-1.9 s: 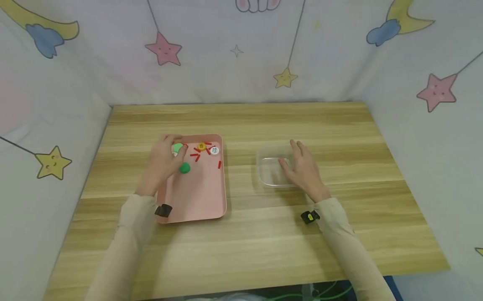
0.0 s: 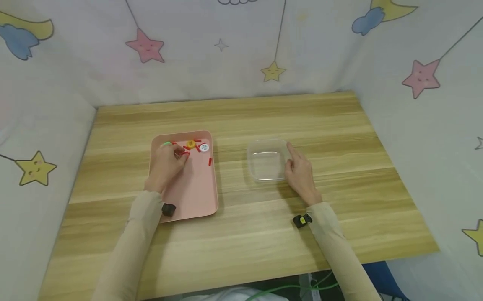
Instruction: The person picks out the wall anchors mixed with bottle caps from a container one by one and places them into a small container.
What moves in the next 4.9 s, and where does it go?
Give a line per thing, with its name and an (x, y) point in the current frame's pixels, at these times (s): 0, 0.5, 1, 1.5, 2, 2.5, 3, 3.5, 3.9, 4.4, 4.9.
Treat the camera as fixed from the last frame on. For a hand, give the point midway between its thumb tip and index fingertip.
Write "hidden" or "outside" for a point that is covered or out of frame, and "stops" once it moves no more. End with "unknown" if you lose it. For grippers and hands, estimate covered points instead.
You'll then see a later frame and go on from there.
red wall anchor: (187, 156) (188, 155) (188, 155) (188, 154) (188, 150) (197, 145) (205, 142) (210, 142) (219, 140) (231, 139) (243, 139)
left hand: (183, 154) (185, 157) (184, 155) (182, 154) (183, 149) (191, 145) (199, 143) (204, 142) (214, 140) (226, 140) (238, 140)

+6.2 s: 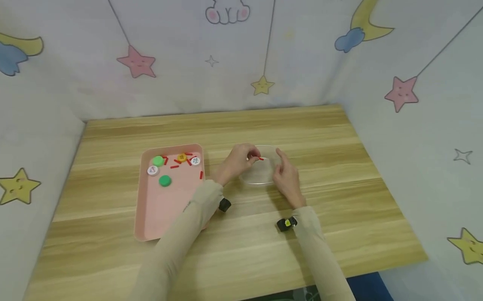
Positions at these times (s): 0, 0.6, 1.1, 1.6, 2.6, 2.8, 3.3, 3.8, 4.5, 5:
red wall anchor: (202, 175) (202, 175) (202, 175) (202, 175) (202, 175) (202, 175) (202, 175) (201, 172) (198, 166) (197, 157)
left hand: (255, 158) (256, 159) (241, 153) (221, 151) (196, 158) (197, 162) (196, 170) (200, 173) (197, 168) (196, 160)

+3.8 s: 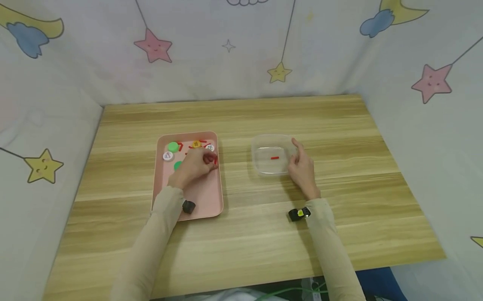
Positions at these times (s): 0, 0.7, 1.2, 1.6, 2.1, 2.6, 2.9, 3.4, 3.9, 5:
red wall anchor: (215, 161) (213, 155) (212, 146) (229, 145) (251, 147) (262, 146) (267, 148) (272, 155) stops
left hand: (214, 162) (211, 157) (211, 148) (227, 149) (249, 149) (259, 150) (265, 151) (266, 151) (252, 147) (191, 144)

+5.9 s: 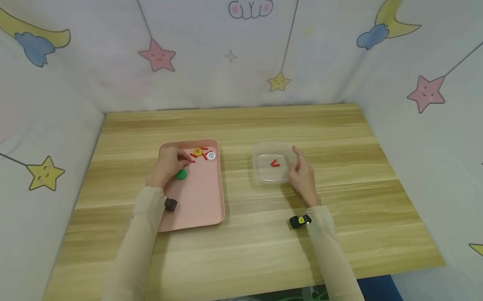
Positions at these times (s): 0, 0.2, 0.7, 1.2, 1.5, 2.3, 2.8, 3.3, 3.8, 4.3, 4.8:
red wall anchor: (192, 162) (192, 162) (193, 158) (197, 150) (208, 147) (241, 146) (261, 156) (261, 171) stops
left hand: (188, 162) (188, 162) (187, 158) (191, 150) (203, 148) (235, 148) (255, 156) (259, 158) (239, 151) (205, 153) (183, 153)

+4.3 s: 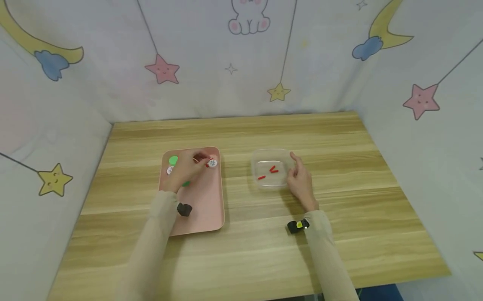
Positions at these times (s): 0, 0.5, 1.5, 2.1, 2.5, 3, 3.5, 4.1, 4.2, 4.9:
red wall anchor: hidden hidden (184, 162) (187, 162) (185, 159) (187, 155) (197, 151) (217, 154) (223, 153) (248, 154)
left hand: (207, 159) (186, 159) (183, 163) (183, 161) (182, 160) (183, 155) (193, 151) (212, 154) (217, 154) (242, 155)

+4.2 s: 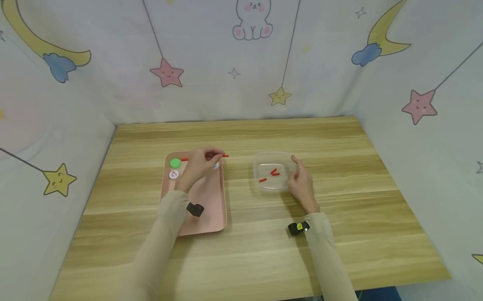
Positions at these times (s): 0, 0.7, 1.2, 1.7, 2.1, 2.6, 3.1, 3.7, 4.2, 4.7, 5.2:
red wall anchor: (226, 156) (250, 156) (264, 161) (266, 174) (258, 175) stops
red wall anchor: (184, 159) (184, 159) (184, 159) (184, 159) (184, 159) (184, 159) (184, 159) hidden hidden (199, 163) (205, 160)
left hand: (220, 156) (245, 157) (259, 160) (263, 164) (261, 162) (239, 152) (218, 149) (201, 154) (195, 160) (196, 164) (198, 159)

